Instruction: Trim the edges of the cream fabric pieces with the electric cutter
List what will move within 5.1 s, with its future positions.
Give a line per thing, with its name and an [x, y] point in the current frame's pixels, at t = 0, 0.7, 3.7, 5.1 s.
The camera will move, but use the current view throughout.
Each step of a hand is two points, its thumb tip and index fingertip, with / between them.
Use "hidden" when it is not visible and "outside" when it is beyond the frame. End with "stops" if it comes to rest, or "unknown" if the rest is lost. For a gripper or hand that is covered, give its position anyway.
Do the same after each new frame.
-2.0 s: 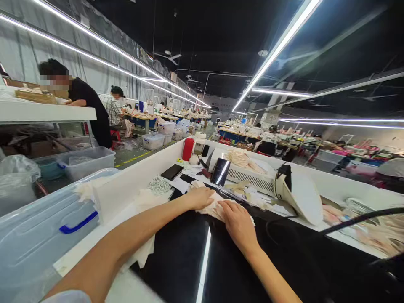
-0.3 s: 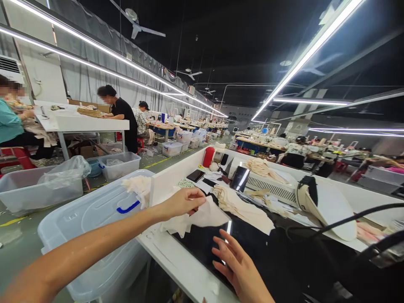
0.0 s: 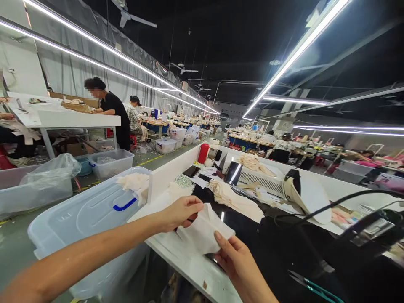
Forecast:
cream fabric piece: [205, 231] [192, 263] [226, 259] [209, 251]
black electric cutter: [359, 236] [359, 236] [360, 232] [294, 201]
left hand: [211, 205]/[202, 211] [197, 229]/[195, 242] [245, 269]/[251, 280] [255, 277]/[248, 277]
right hand: [214, 231]/[212, 238] [203, 244]/[202, 249] [342, 237]/[353, 227] [298, 213]/[297, 209]

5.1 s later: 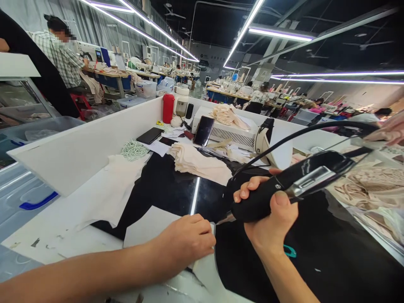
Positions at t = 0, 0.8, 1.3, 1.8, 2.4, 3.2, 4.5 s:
cream fabric piece: [167, 229] [177, 236] [178, 236] [177, 235] [159, 225] stops
black electric cutter: [287, 187] [281, 185] [284, 184] [276, 184] stops
left hand: [212, 248]/[205, 250] [202, 227]/[202, 225] [203, 230]/[205, 222] [204, 230]/[204, 227] [206, 240]/[201, 243] [203, 237]/[208, 238] [205, 237]/[210, 236]
right hand: [275, 187]/[272, 174] [267, 184]/[266, 178] [275, 183]/[266, 177] [262, 184]/[260, 176] [259, 187]/[261, 172] [258, 186]/[260, 172] [254, 184]/[261, 174]

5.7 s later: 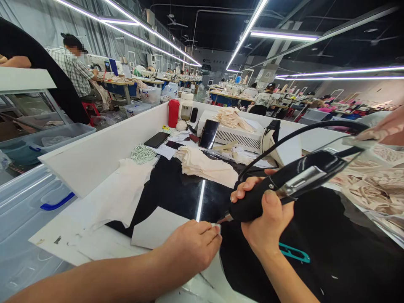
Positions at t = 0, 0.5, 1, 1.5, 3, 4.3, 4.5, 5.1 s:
cream fabric piece: [167, 228] [166, 228] [176, 221] [170, 218] stops
black electric cutter: [282, 186] [275, 185] [333, 205] [333, 216] [330, 215] [355, 237] [355, 230] [313, 212]
left hand: [213, 240]/[217, 238] [213, 239]/[217, 238] [197, 214]/[203, 212] [226, 270]/[230, 256] [223, 265]/[227, 249] [214, 257]/[217, 247] [215, 257]/[219, 248] [217, 256]/[217, 251]
right hand: [260, 186]/[265, 178] [252, 184]/[260, 173] [282, 199]/[298, 191] [292, 210]/[306, 197] [284, 210]/[301, 198] [302, 225]/[317, 211] [301, 218]/[316, 205] [270, 203]/[286, 193]

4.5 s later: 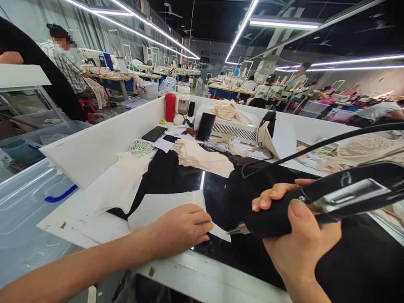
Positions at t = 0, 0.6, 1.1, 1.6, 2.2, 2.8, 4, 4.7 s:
cream fabric piece: [168, 205] [168, 205] [167, 206] [167, 206] [167, 205] [166, 205] [184, 237] [182, 238]
black electric cutter: [325, 202] [291, 189] [305, 194] [308, 200] [316, 204] [312, 204] [295, 181] [285, 184]
left hand: [209, 239]/[213, 230] [211, 238]/[211, 233] [210, 236]/[212, 231] [209, 237]/[212, 230] [210, 236]/[213, 231] [209, 236]/[215, 229] [209, 236]/[225, 214] [208, 234]/[216, 223]
right hand: [281, 195]/[297, 184] [255, 184]/[271, 175] [267, 190]/[284, 181] [268, 193]/[283, 184] [274, 198]/[289, 188] [271, 196]/[287, 189] [265, 175]/[275, 176] [253, 180]/[270, 175]

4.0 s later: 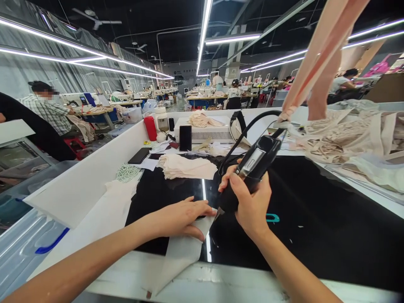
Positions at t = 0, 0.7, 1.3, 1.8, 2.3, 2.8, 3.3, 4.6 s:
cream fabric piece: [182, 251] [180, 253] [182, 253] [182, 254] [182, 251] [194, 238] [183, 245] [189, 251]
black electric cutter: [250, 171] [243, 175] [239, 180] [237, 186] [237, 184] [236, 167] [243, 179] hidden
left hand: [206, 242]/[217, 217] [204, 241]/[211, 228] [203, 243]/[215, 224] [203, 245]/[218, 221] [204, 245]/[215, 226] [192, 243]/[193, 245] [185, 225]/[195, 224] [189, 225]/[195, 224]
right hand: [227, 172]/[237, 170] [219, 178]/[232, 170] [217, 185]/[227, 177] [213, 193]/[223, 181] [214, 188]/[225, 179] [209, 175]/[223, 167] [215, 184]/[229, 171] unknown

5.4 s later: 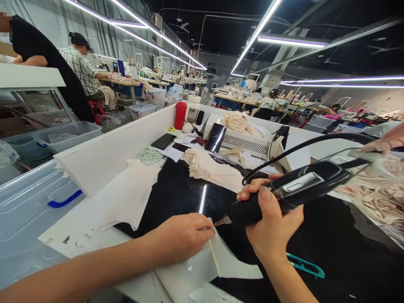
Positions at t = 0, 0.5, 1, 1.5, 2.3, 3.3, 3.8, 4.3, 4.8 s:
cream fabric piece: [201, 264] [200, 263] [199, 263] [198, 264] [198, 267] [200, 264] [221, 264] [206, 244] [195, 229]
black electric cutter: [287, 190] [299, 197] [298, 200] [323, 210] [308, 211] [324, 224] [376, 243] [366, 240] [370, 246]
left hand: [207, 238]/[214, 237] [207, 238]/[213, 238] [207, 239]/[214, 238] [212, 240]/[216, 238] [212, 247]/[217, 249] [207, 250]/[216, 251] [218, 257]/[224, 256] unknown
right hand: [256, 184]/[271, 180] [265, 188]/[281, 184] [264, 192]/[277, 187] [284, 198]/[298, 193] [273, 199]/[284, 196] [283, 209]/[293, 205] [321, 226]/[331, 218] [312, 224]/[328, 218] [318, 228]/[334, 222]

